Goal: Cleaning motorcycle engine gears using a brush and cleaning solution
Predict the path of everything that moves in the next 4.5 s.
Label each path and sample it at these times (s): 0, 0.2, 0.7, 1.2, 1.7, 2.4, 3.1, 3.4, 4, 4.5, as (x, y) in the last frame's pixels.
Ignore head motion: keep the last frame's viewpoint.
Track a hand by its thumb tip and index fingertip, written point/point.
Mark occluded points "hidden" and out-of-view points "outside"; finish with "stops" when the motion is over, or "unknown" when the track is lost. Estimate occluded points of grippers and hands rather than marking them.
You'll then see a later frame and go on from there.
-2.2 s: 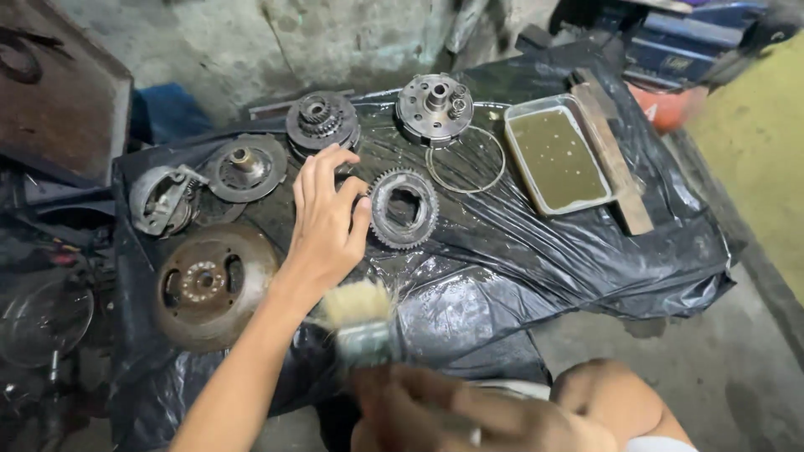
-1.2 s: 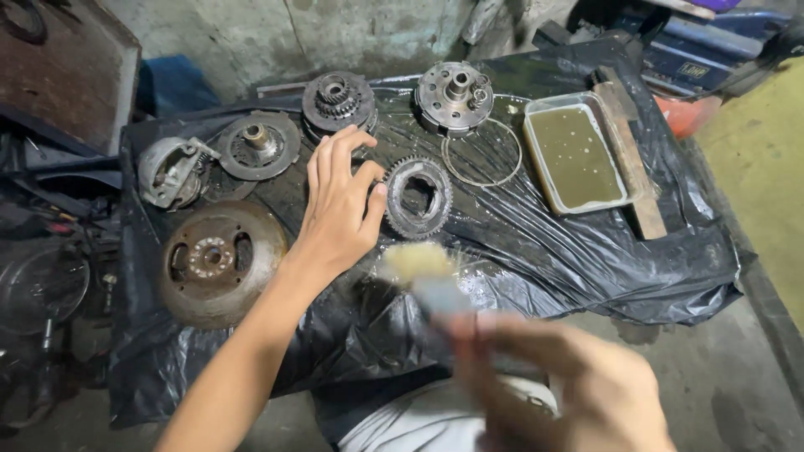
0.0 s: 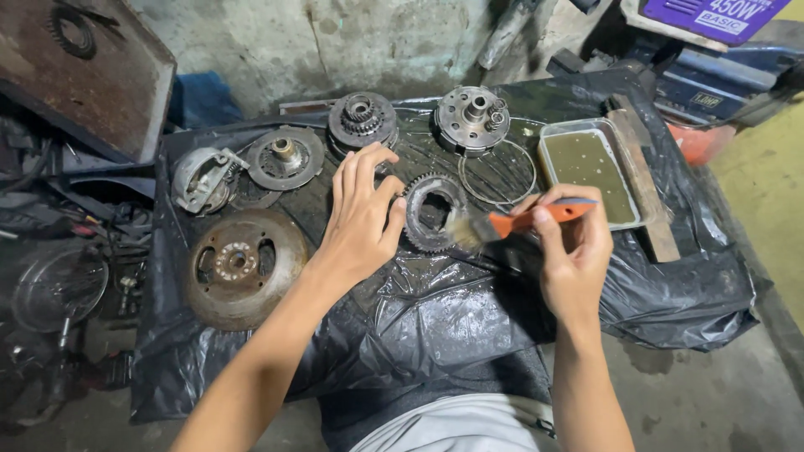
paintbrush with orange handle: (513, 223) (516, 220) (487, 216) (514, 195) (521, 192) (488, 266) (485, 228) (486, 219) (465, 188) (475, 184)
toothed metal ring gear: (433, 212) (434, 212) (435, 212) (436, 215) (436, 218) (441, 216) (438, 219) (426, 213) (418, 212) (417, 203)
left hand: (401, 202)/(398, 202) (402, 202)/(398, 201) (403, 201)/(399, 202) (404, 204)/(398, 203) (405, 205)/(399, 204) (403, 204)/(404, 201) (405, 209)/(400, 208) (397, 199)/(391, 198) (387, 193)/(380, 192) (382, 188)/(378, 184)
right hand: (539, 206)/(546, 203) (539, 207)/(545, 202) (515, 198)/(523, 191) (543, 173)/(556, 171) (537, 188)/(551, 187) (505, 274)/(503, 276) (500, 235)/(508, 240) (498, 230)/(503, 233) (469, 201)/(457, 206) (481, 170)/(477, 163)

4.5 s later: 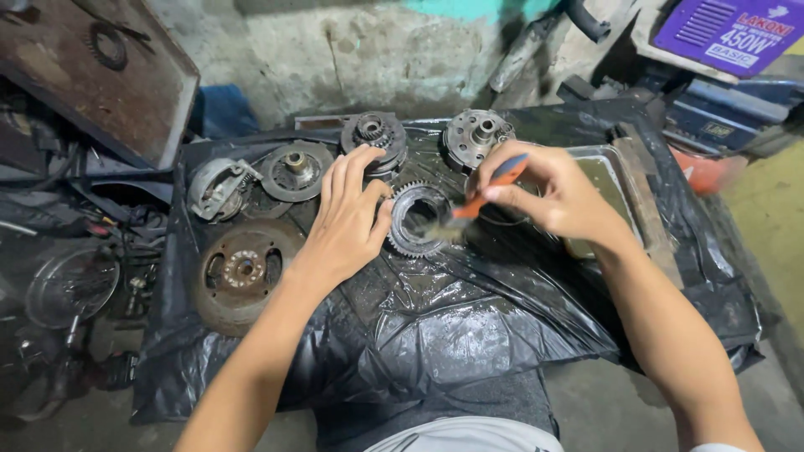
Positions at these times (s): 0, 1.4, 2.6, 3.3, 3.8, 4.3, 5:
paintbrush with orange handle: (476, 203) (499, 181) (496, 188) (502, 184) (481, 204) (479, 204) (497, 187)
left hand: (387, 203)/(383, 199) (400, 202)/(403, 196) stops
right hand: (483, 190)/(480, 183) (512, 160)/(509, 151) (499, 161)/(496, 155) (507, 152)/(503, 149) (482, 172)/(481, 170) (486, 170)/(483, 167) (502, 155)/(498, 153)

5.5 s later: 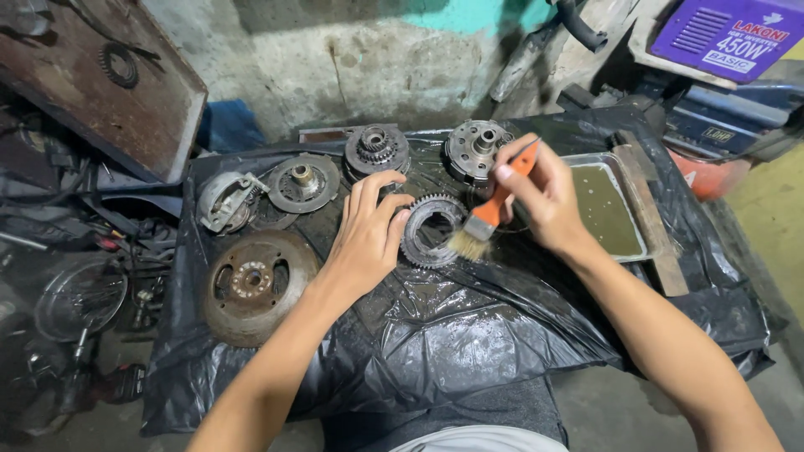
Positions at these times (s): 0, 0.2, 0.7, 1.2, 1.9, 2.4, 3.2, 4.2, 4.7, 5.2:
paintbrush with orange handle: (495, 203) (479, 217) (485, 217) (488, 218) (491, 220) (495, 210) (510, 192) (508, 184) (485, 199) (466, 223)
left hand: (404, 212)/(411, 207) (406, 213)/(412, 208) (414, 218)/(416, 207) (423, 235)/(422, 224) (428, 249)/(428, 237) (408, 214)/(415, 203) (411, 217)/(417, 206) (415, 218)/(421, 206) stops
right hand: (498, 171)/(495, 168) (480, 190)/(478, 187) (486, 187)/(482, 183) (486, 190)/(480, 186) (486, 194)/(481, 191) (500, 175)/(496, 172) (524, 156)/(520, 153) (528, 151)/(530, 146) (502, 171)/(504, 167) (480, 193)/(480, 187)

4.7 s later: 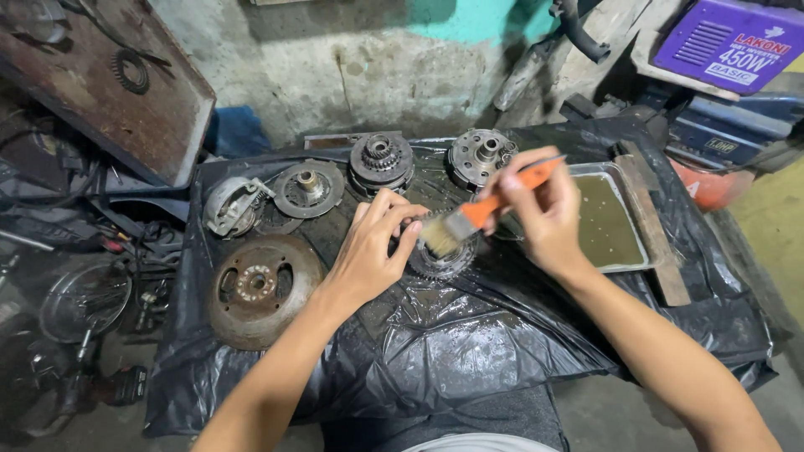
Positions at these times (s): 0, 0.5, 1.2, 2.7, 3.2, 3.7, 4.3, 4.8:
paintbrush with orange handle: (487, 206) (468, 229) (466, 234) (472, 231) (479, 236) (464, 233) (468, 230) (496, 221)
right hand: (504, 179)/(506, 174) (482, 200)/(482, 194) (476, 206)/(474, 202) (474, 211)/(468, 200) (471, 215)/(466, 207) (468, 213)/(463, 203) (472, 208)/(467, 195) (488, 193)/(484, 182)

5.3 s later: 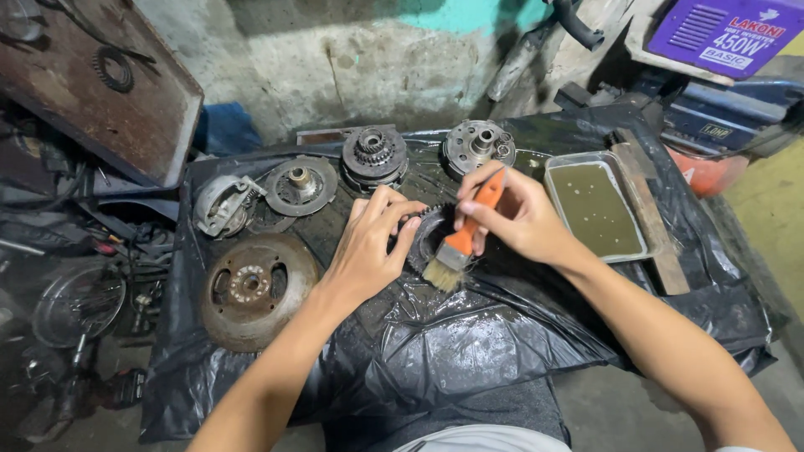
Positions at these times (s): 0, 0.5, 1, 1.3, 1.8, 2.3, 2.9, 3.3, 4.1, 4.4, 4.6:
paintbrush with orange handle: (467, 230) (477, 228) (497, 214) (495, 214) (511, 191) (517, 179) (512, 186) (513, 189) (498, 215) (507, 205) (483, 229)
right hand: (467, 204)/(462, 190) (469, 202)/(463, 189) (485, 188)/(481, 176) (485, 187)/(479, 175) (516, 153)/(513, 146) (534, 141)/(532, 135) (525, 148)/(523, 144) (522, 149)/(519, 147) (487, 180)/(484, 177) (498, 173)/(494, 168) (470, 198)/(464, 191)

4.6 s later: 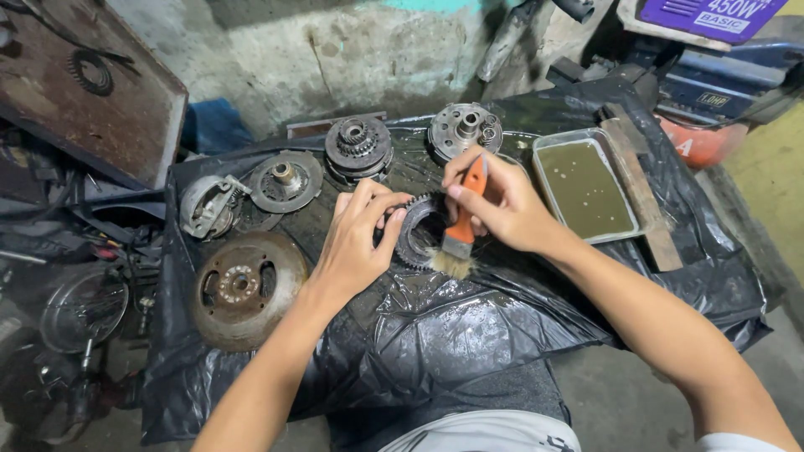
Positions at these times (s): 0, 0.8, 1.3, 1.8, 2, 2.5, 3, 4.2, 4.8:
paintbrush with orange handle: (467, 216) (460, 217) (470, 215) (482, 196) (495, 166) (500, 173) (487, 171) (455, 197) (484, 177)
left hand: (403, 214)/(409, 200) (403, 213)/(409, 199) (403, 214)/(408, 200) (403, 214)/(408, 201) (402, 214)/(407, 200) (403, 215)/(409, 201) (402, 215)/(409, 201) (386, 213)/(409, 203) (390, 213)/(410, 204)
right hand: (453, 185)/(447, 179) (452, 185)/(448, 173) (458, 180)/(453, 169) (476, 154)/(474, 147) (507, 125)/(508, 118) (503, 130)/(503, 127) (500, 136)/(499, 129) (470, 167)/(471, 154) (491, 142)/(495, 135)

